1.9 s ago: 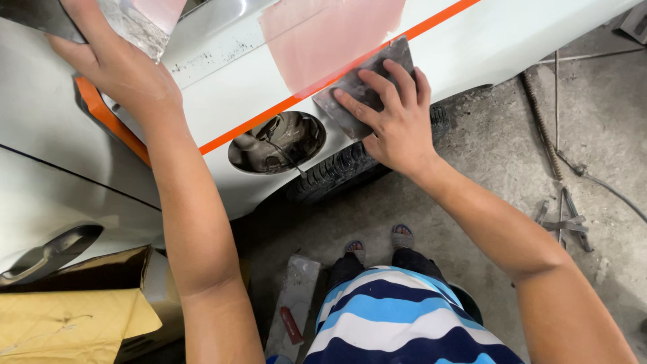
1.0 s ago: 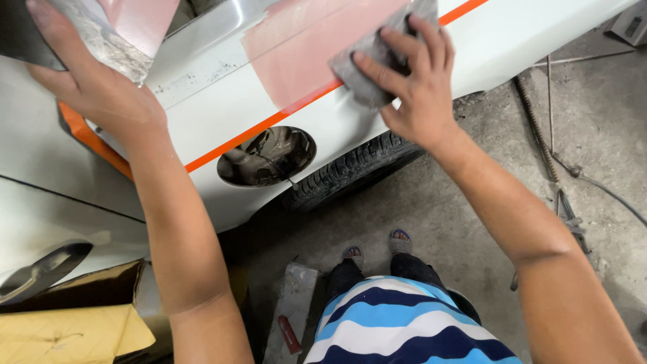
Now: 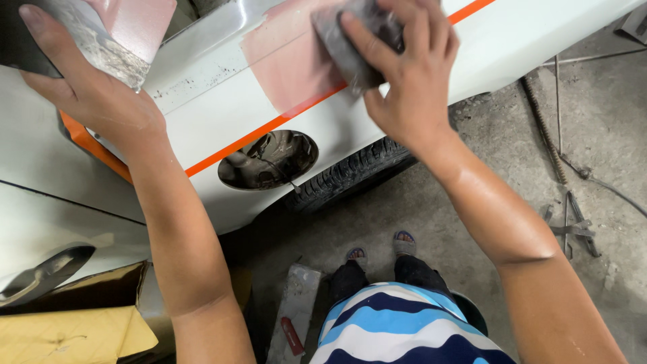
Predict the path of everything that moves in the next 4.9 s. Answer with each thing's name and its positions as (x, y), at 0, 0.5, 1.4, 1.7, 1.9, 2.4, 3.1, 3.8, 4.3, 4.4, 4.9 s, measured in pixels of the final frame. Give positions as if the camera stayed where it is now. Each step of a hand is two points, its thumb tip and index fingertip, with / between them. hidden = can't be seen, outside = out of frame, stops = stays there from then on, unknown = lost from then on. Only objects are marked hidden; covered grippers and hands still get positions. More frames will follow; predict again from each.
large metal putty plate with pink filler: (81, 28) (85, 24) outside outside outside (81, 5) (77, 9) (84, 16) (86, 18) (84, 16) (88, 23)
small dark metal putty spreader: (366, 38) (374, 87) (410, 5) (403, 14) (395, 58) (414, 9) (376, 82) (372, 28) (398, 70) (411, 27) (370, 53)
left hand: (41, 36)/(30, 17) (58, 33)/(59, 20) (38, 15)/outside (39, 20)/outside (36, 15)/outside (50, 21)/outside (46, 25)/outside (51, 32)/(19, 1) (53, 34)/(15, 5) (54, 33)/(13, 7) (51, 33)/(19, 1)
right hand: (380, 79)/(355, 31) (386, 125)/(347, 90) (417, 46)/outside (409, 58)/(387, 11) (384, 98)/(369, 68) (415, 50)/outside (378, 123)/(351, 82) (384, 71)/(359, 21) (405, 107)/(378, 68) (422, 72)/(404, 25) (369, 97)/(346, 50)

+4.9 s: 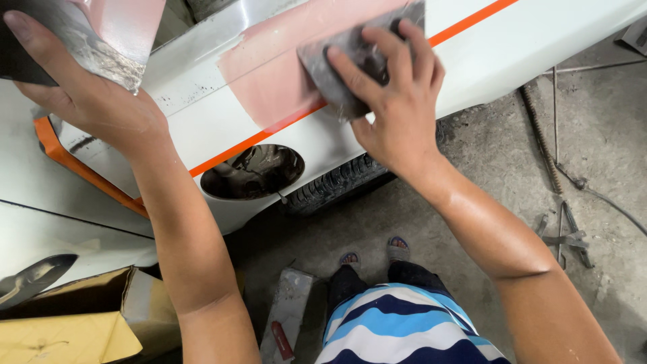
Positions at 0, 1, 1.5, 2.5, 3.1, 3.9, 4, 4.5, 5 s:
large metal putty plate with pink filler: (76, 32) (68, 33) (62, 30) (54, 35) (284, 51) (50, 36) stops
small dark metal putty spreader: (364, 63) (420, 14) (402, 81) (393, 84) (428, 78) (426, 4) (418, 11) (423, 77) outside
left hand: (35, 44)/(7, 11) (25, 53)/(3, 37) (20, 50)/(4, 34) (16, 58)/(6, 35) (286, 72)/(290, 52) (14, 56)/(9, 39) (19, 64)/(30, 31) (16, 68)/(30, 34) (13, 60)/(17, 29)
right hand: (364, 107)/(339, 60) (435, 41)/outside (395, 119)/(374, 87) (395, 125)/(363, 93) (416, 116)/(397, 73) (443, 41)/outside (436, 56)/outside (417, 117)/(394, 81) (450, 17)/outside

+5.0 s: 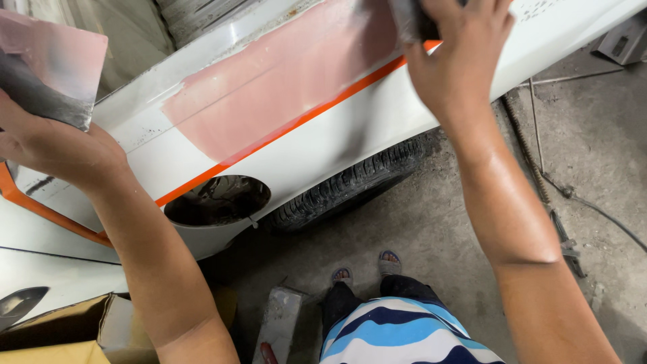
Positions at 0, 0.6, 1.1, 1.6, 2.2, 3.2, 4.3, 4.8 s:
large metal putty plate with pink filler: (32, 69) (28, 56) (166, 54) (208, 60) (32, 77) (42, 80) (44, 70) (40, 70)
small dark metal putty spreader: (420, 14) (373, 99) (546, 76) (375, 95) (387, 53) (433, 28) (430, 29) (361, 107)
left hand: outside/(1, 61) outside/(3, 59) (175, 77)/(155, 54) (210, 77)/(180, 52) (8, 95)/(23, 62) (13, 101)/(27, 69) (15, 86)/(20, 66) (8, 84)/(17, 55)
right hand: (409, 36)/outside (376, 136)/(349, 104) (551, 151)/(531, 51) (356, 139)/(347, 95) (360, 101)/(357, 53) (437, 38)/(430, 20) (418, 50)/(416, 9) (373, 145)/(336, 110)

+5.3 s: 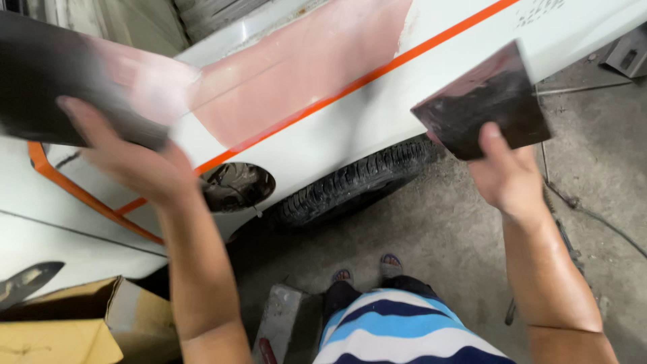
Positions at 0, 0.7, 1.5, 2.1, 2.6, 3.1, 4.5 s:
large metal putty plate with pink filler: (91, 86) (421, 231) (374, 149) (232, 160) (213, 181) (221, 176) (221, 182)
small dark metal putty spreader: (487, 106) (468, 190) (467, 171) (421, 56) (391, 48) (409, 42) (406, 14)
left hand: (79, 115)/(81, 74) (410, 215)/(427, 210) (372, 156)/(381, 150) (225, 176)/(216, 159) (206, 190)/(204, 169) (214, 188)/(208, 166) (214, 193)/(206, 170)
right hand: (482, 128)/(476, 95) (485, 193)/(463, 165) (494, 202)/(444, 171) (414, 92)/(400, 51) (387, 89)/(367, 51) (408, 82)/(399, 41) (399, 31)/(400, 5)

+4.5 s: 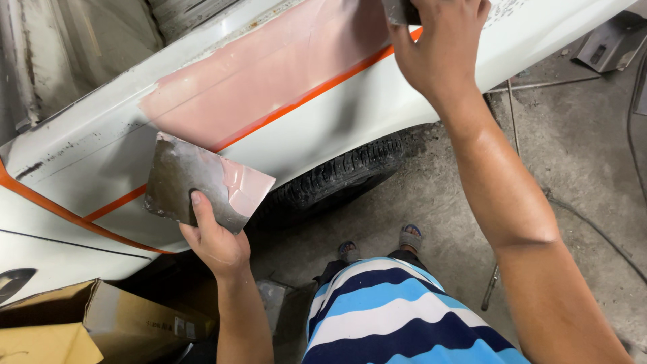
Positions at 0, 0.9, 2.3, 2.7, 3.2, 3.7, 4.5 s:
large metal putty plate with pink filler: (204, 184) (245, 152) (178, 156) (182, 158) (182, 157) (189, 163) (182, 163)
small dark metal putty spreader: (402, 10) (368, 118) (386, 77) (420, 1) (368, 79) (387, 17) (367, 89)
left hand: (197, 196)/(189, 172) (243, 162)/(247, 148) (174, 171)/(155, 147) (179, 172)/(160, 148) (177, 172)/(159, 150) (180, 176)/(165, 155) (175, 179)/(163, 153)
right hand: (394, 28)/outside (383, 162)/(345, 121) (387, 115)/(362, 82) (404, 23)/outside (368, 116)/(343, 79) (387, 49)/(378, 6) (373, 130)/(343, 92)

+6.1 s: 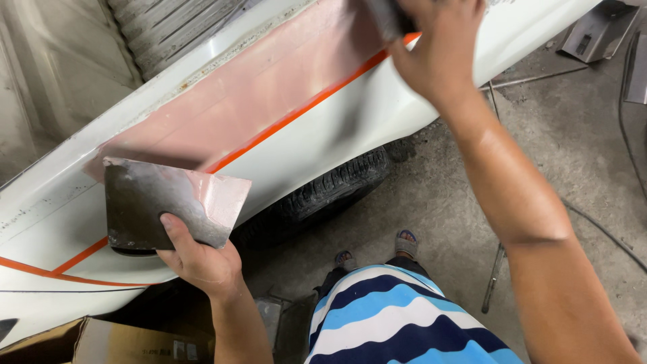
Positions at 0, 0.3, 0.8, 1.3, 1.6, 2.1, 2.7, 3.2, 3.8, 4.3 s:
large metal putty plate with pink filler: (172, 204) (177, 201) (278, 140) (196, 149) (197, 163) (200, 164) (194, 171) stops
small dark metal putty spreader: (392, 16) (361, 83) (369, 118) (387, 41) (382, 17) (384, 72) (375, 13) (369, 89) outside (395, 70)
left hand: (167, 218)/(148, 191) (173, 216)/(156, 188) (273, 155)/(278, 142) (188, 168)/(182, 142) (189, 180)/(181, 156) (191, 179)/(185, 155) (187, 185)/(179, 160) (188, 183)/(178, 157) (187, 187)/(177, 162) (189, 183)/(177, 157)
right hand: (387, 48)/outside (360, 120)/(335, 88) (397, 164)/(350, 123) (395, 79)/(368, 43) (399, 34)/(380, 9) (390, 111)/(361, 81) (377, 43)/(373, 0) (372, 125)/(346, 91) (427, 29)/outside (397, 105)/(373, 74)

